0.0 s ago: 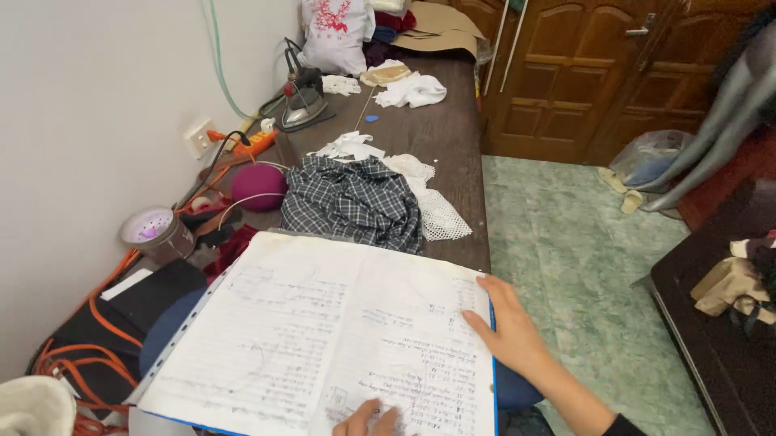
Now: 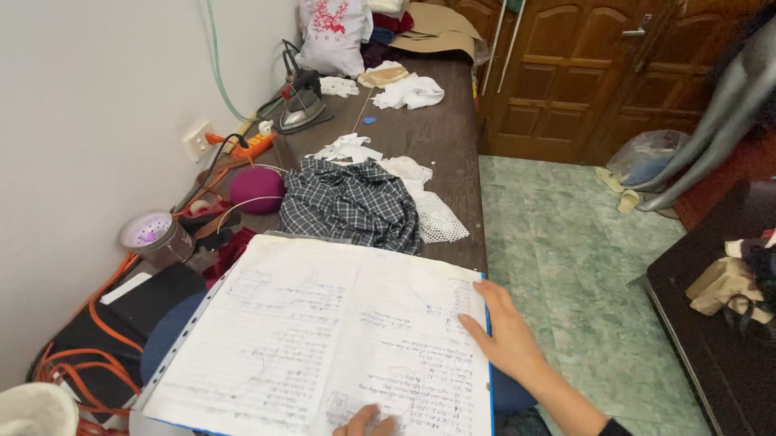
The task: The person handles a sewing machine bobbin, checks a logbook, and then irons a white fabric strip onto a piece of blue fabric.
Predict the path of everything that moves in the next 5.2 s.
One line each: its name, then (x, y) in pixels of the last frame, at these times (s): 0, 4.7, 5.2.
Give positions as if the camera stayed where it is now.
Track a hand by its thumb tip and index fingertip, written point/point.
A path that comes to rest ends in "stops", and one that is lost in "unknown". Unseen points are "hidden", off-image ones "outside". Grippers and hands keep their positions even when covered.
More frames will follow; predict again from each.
open logbook with blue cover: (336, 343) (346, 112) (346, 112)
blue padded sleeve ironing board: (337, 372) (405, 300) (451, 175)
right hand: (465, 319)/(474, 287) (443, 260)/(421, 312) (477, 147)/(462, 166)

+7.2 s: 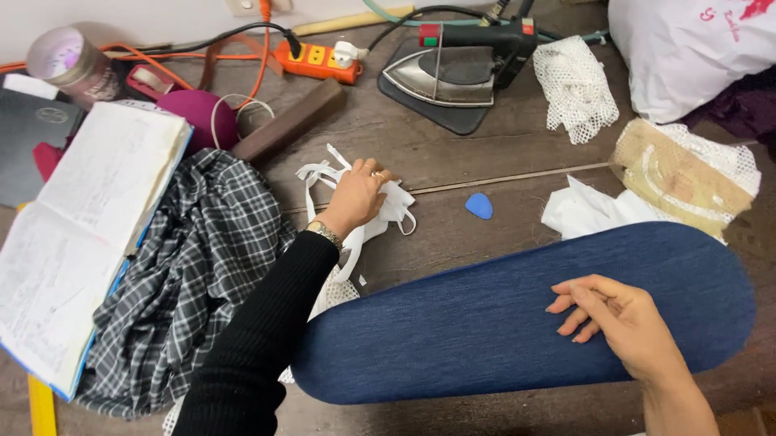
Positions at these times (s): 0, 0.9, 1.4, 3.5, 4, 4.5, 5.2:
long straight white fabric strip: hidden (470, 253) (421, 222) hidden hidden (470, 323) (454, 320)
tangle of white fabric scraps: (370, 203) (437, 217) (385, 184) (403, 206) stops
steam iron with black handle: (451, 67) (451, 67) (451, 67) (451, 82) (546, 141) (670, 245) (689, 284)
left hand: (381, 194)/(393, 178) (445, 173)/(435, 176) (420, 176)/(405, 172) unknown
right hand: (573, 288)/(553, 295) (547, 210)/(535, 204) (626, 209)/(609, 211) (446, 61)/(472, 61) (589, 111)/(624, 98) (760, 258)/outside (759, 316)/(761, 292)

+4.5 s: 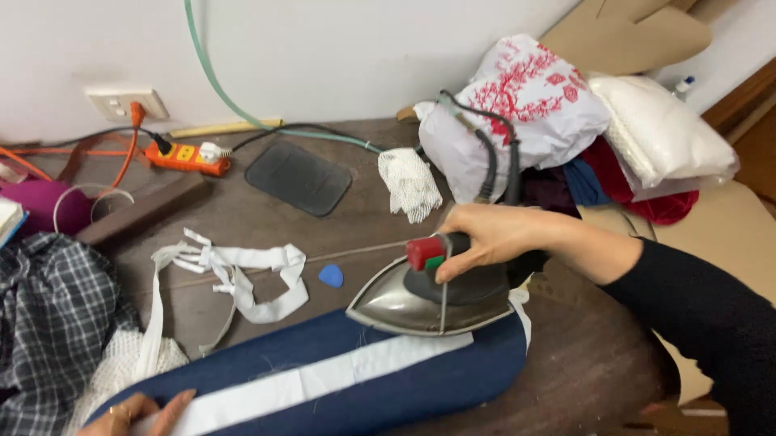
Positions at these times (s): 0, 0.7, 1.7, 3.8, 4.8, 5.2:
long straight white fabric strip: (303, 384) (275, 379) (295, 372) hidden (308, 379) (268, 378)
steam iron with black handle: (439, 288) (464, 328) (513, 318) (304, 191) stops
white bag with red blossom print: (515, 115) (515, 115) (515, 115) (495, 110) (526, 143) (526, 143)
left hand: (185, 396)/(159, 427) (156, 384)/(121, 421) (146, 382)/(112, 423) unknown
right hand: (435, 282)/(456, 272) (463, 330)/(476, 314) (514, 310)/(545, 313) (549, 78)/(569, 102) (495, 201)/(487, 216) outside/(230, 423)

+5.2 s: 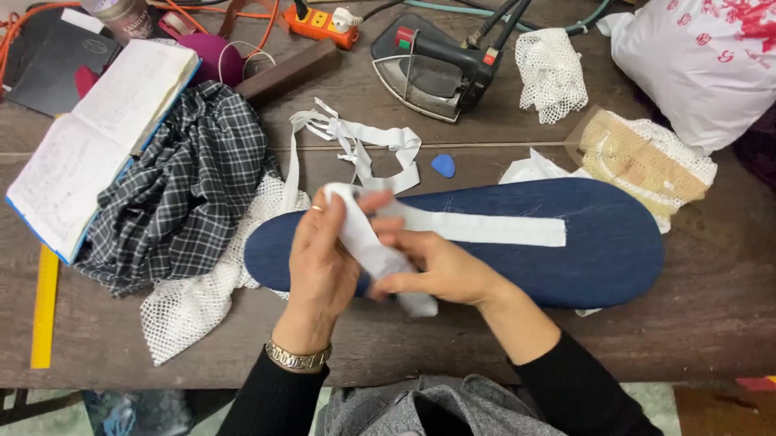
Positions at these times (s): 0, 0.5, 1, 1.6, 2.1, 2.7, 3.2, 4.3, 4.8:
long straight white fabric strip: (406, 223) (302, 225) (363, 226) (367, 223) (373, 235) (361, 244) (357, 247) (370, 245) (371, 243)
steam iron with black handle: (430, 70) (430, 70) (430, 70) (430, 66) (530, 129) (570, 254) (513, 254) (575, 113) (427, 69)
left hand: (334, 195)/(351, 190) (131, 180)/(136, 154) (236, 220)/(240, 220) (234, 215)/(248, 218) (243, 226)/(252, 226) (235, 239)/(242, 246) (235, 242)/(241, 252) (219, 259)/(241, 263) unknown
right hand: (381, 295)/(365, 255) (473, 250)/(470, 256) (518, 130)/(527, 128) (407, 45)/(436, 49) (527, 96)/(583, 101) (564, 261)/(602, 240) (496, 262)/(565, 256) (545, 60)/(595, 82) (399, 42)/(429, 48)

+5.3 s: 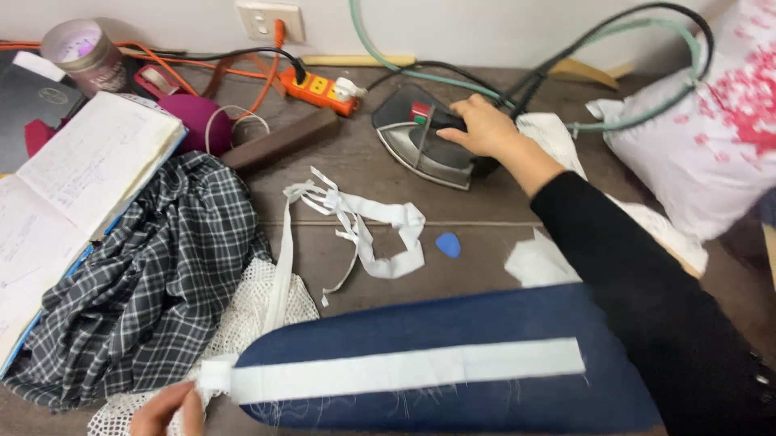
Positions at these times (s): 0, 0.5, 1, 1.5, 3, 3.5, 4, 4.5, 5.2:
long straight white fabric strip: (394, 371) (394, 371) (412, 362) (419, 368) (423, 378) (422, 379) (424, 381) (436, 390) (442, 397)
steam iron with black handle: (434, 145) (449, 160) stops
left hand: (207, 397)/(198, 388) (467, 354)/(464, 346) (528, 348)/(526, 341) (534, 355)/(536, 353) (566, 381)/(570, 382) (566, 384)/(571, 386) (559, 378)/(561, 381) (586, 407)/(584, 397) (575, 410)/(595, 413)
right hand: (441, 131)/(454, 109) (576, 316)/(575, 305) (589, 354)/(585, 332) (573, 372)/(565, 346) (569, 376)/(563, 367) (569, 379)/(562, 369) (576, 385)/(571, 380) (590, 411)/(595, 417) (631, 418)/(614, 420)

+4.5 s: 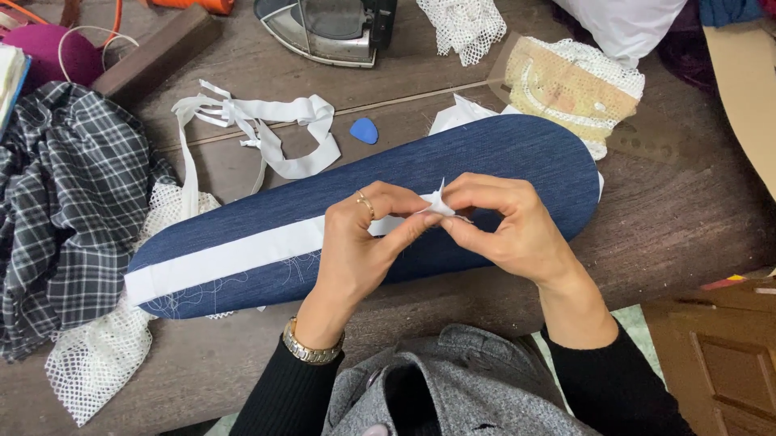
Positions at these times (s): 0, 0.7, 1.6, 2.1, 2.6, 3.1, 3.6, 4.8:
left hand: (432, 217)/(428, 207) (420, 222)/(430, 214) (433, 245)/(435, 244) (424, 246)/(432, 242) (427, 239)/(427, 244) (418, 241)/(407, 249) (414, 231)/(403, 230) (432, 221)/(415, 208)
right hand: (435, 219)/(438, 223) (459, 206)/(449, 216) (446, 240)/(442, 236) (444, 236)/(441, 235) (445, 232)/(444, 234) (456, 215)/(450, 204) (437, 223)/(437, 220) (453, 218)/(456, 215)

